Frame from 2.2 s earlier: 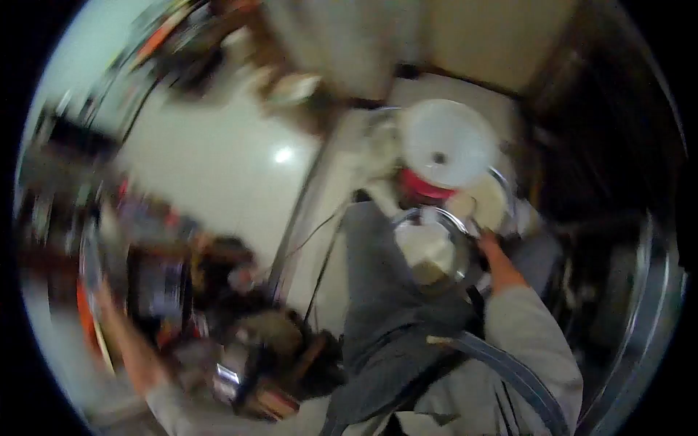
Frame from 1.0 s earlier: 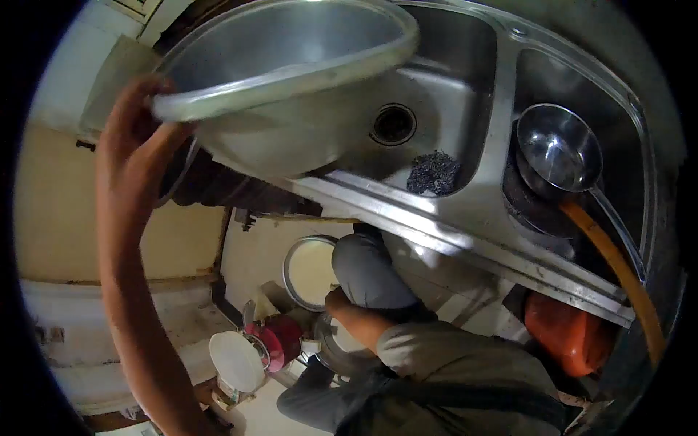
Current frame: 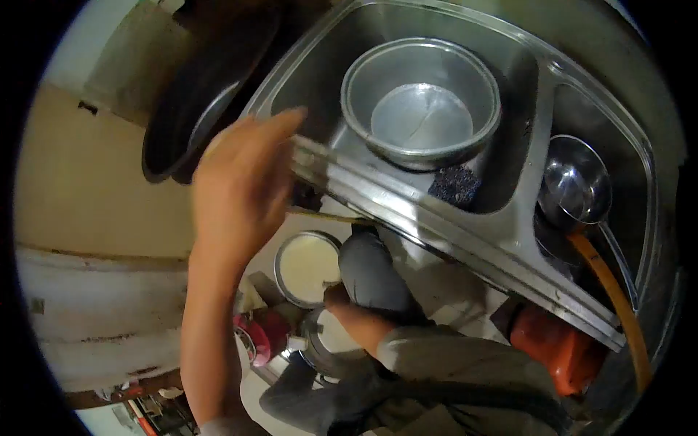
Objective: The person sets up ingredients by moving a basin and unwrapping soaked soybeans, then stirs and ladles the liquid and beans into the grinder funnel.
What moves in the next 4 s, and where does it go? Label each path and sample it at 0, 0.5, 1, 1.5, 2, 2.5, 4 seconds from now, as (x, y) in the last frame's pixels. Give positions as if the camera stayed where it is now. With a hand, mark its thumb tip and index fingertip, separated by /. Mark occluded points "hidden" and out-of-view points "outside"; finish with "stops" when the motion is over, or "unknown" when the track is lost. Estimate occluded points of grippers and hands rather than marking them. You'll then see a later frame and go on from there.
left hand: (285, 151)/(296, 121) (314, 344)/(316, 340) (317, 358)/(317, 352) (322, 363)/(324, 360) (322, 362)/(325, 361) (322, 366)/(324, 368) (325, 367)/(327, 361)
right hand: (325, 299)/(325, 298) (338, 291)/(337, 285) (262, 281)/(274, 277) outside outside outside (347, 291)/(350, 289)

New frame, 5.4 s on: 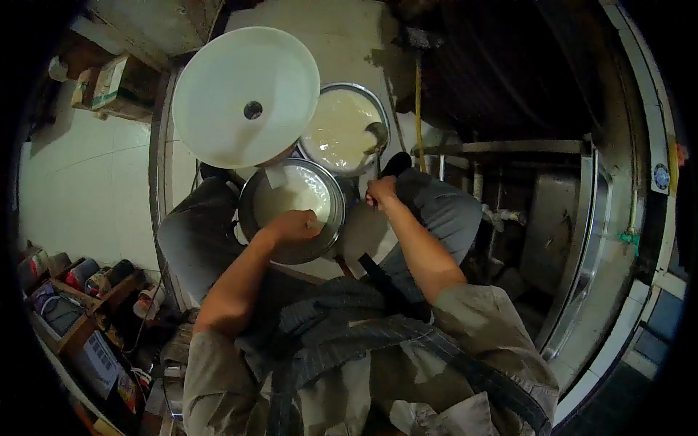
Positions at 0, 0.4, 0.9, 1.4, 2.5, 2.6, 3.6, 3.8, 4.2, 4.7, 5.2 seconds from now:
long-handled steel ladle: (377, 150) (373, 139) (354, 122) (361, 149) (372, 164) (376, 170) (305, 289) (273, 313) (283, 301) (281, 292) (279, 272)
left hand: (318, 232)/(312, 222) (315, 231)/(310, 222) (317, 231)/(311, 220) (312, 236)/(306, 226) (311, 234)/(305, 222) (310, 234)/(303, 221) (300, 231)/(295, 218) (286, 216)/(282, 207) (284, 215)/(279, 207) (292, 224)/(287, 216) (292, 225)/(286, 220)
right hand: (364, 185)/(366, 189) (363, 162)/(362, 167) (358, 158)/(363, 154) (372, 183)/(378, 177) (376, 193)/(375, 199) (380, 198)/(378, 203) (432, 280)/(410, 277) (386, 285)/(373, 276) (364, 279)/(358, 272) (366, 280)/(360, 271) (370, 279)/(365, 268)

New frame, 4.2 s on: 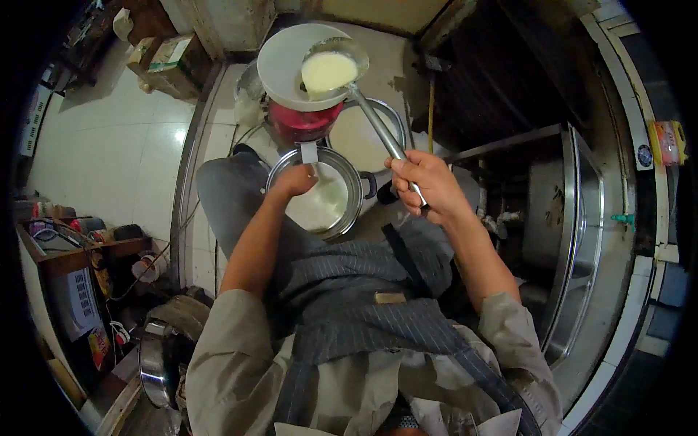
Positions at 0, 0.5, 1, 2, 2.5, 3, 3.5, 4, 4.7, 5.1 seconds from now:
long-handled steel ladle: (359, 98) (361, 93) (360, 92) (364, 94) (365, 95) (364, 99) (408, 109) (393, 152) (384, 145) (410, 131)
left hand: (314, 180)/(310, 176) (320, 189)/(315, 185) (320, 190)/(314, 188) (319, 193)/(316, 188) (319, 193)/(312, 191) (318, 196)/(311, 195) (321, 191)/(317, 187) (327, 190)/(323, 186) stops
right hand: (396, 162)/(389, 167) (397, 163)/(391, 166) (399, 168)/(394, 169) (398, 172)/(394, 172) (397, 178)/(399, 182) (398, 191)/(399, 184) (403, 171)/(403, 169) (389, 188)/(394, 188) (389, 177)/(389, 181) (426, 172)/(424, 177)

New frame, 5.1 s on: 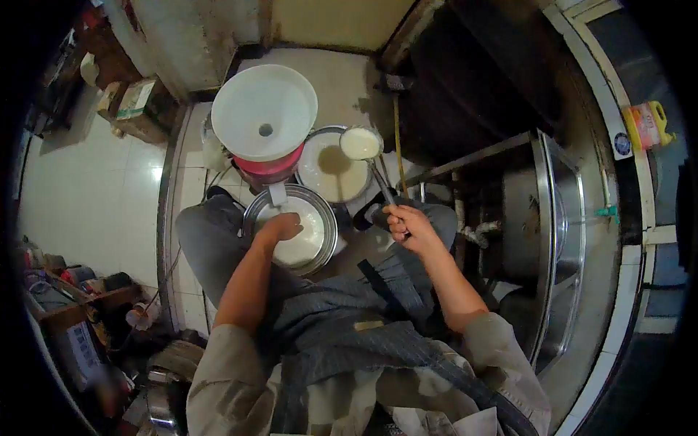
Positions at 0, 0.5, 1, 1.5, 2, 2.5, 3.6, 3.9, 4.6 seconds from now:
long-handled steel ladle: (372, 167) (367, 128) (304, 143) (305, 148) (311, 148) (316, 152) (321, 147) stops
left hand: (301, 228)/(296, 223) (298, 229)/(294, 224) (294, 229)/(290, 226) (293, 229)/(289, 225) (293, 229)/(289, 227) (293, 228)/(288, 225) (276, 215)/(272, 215) (277, 217)/(274, 214) (280, 220)/(274, 218)
right hand: (392, 207)/(391, 211) (427, 198)/(412, 204) (372, 213)/(362, 216) (363, 218)/(357, 220) (365, 220)/(359, 221) (365, 224)/(362, 224) (364, 227)/(363, 227) (364, 229)/(364, 229) (368, 239)/(370, 226)

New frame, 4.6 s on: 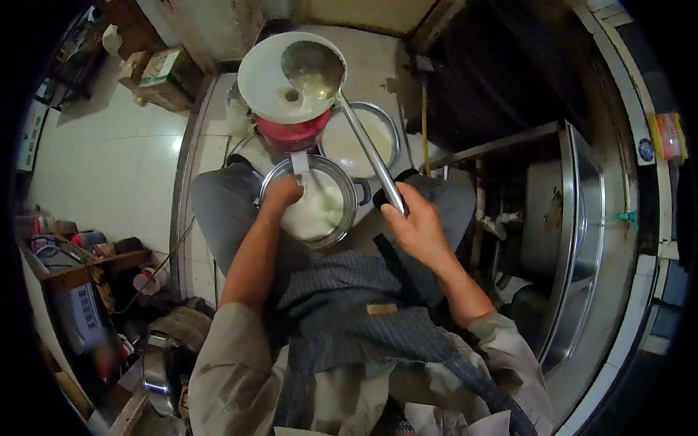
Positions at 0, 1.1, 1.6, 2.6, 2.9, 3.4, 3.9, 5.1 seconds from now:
long-handled steel ladle: (344, 106) (378, 164) (370, 155) (403, 100) (353, 74) (324, 94) (332, 95) (341, 96)
left hand: (298, 189)/(293, 187) (312, 187)/(305, 185) (316, 188)/(309, 189) (314, 188)/(307, 186) (314, 189)/(308, 188) (311, 190)/(306, 186) (311, 189)/(306, 186) (285, 173)/(282, 170)
right hand: (388, 207)/(391, 194) (376, 194)/(379, 195) (375, 187)/(376, 190) (457, 166)/(444, 173) (440, 154)/(421, 163) (397, 169)/(384, 176) (397, 176)/(388, 179) (397, 183)/(392, 183)

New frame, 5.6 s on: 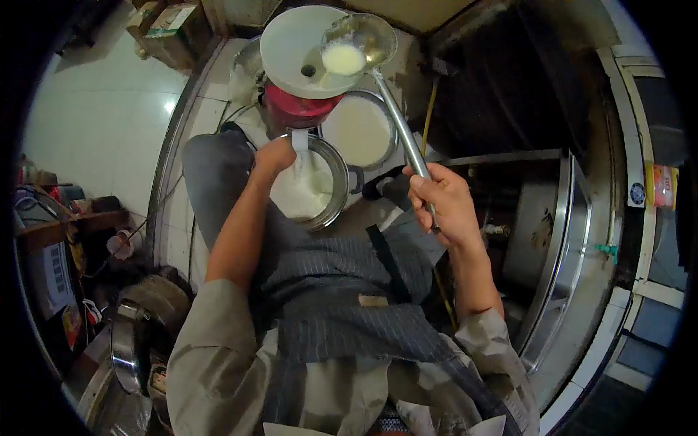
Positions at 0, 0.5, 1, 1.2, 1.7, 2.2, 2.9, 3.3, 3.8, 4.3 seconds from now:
long-handled steel ladle: (380, 80) (378, 76) (373, 80) (373, 78) (415, 112) (382, 148) (381, 134) (412, 126) (437, 85) (367, 70)
left hand: (287, 150)/(286, 148) (291, 150)/(289, 148) (297, 149)/(292, 149) (296, 152)/(290, 154) (300, 156)/(295, 156) (316, 161)/(308, 159) (317, 163)/(308, 162) (311, 165)/(304, 161) stops
right hand: (415, 179)/(406, 175) (408, 179)/(403, 176) (401, 190)/(401, 183) (402, 193)/(406, 176) (403, 165)/(402, 162) (378, 185)/(379, 188) (383, 174)/(381, 177) (425, 173)/(421, 176) (481, 164)/(465, 168) (428, 154)/(410, 162)

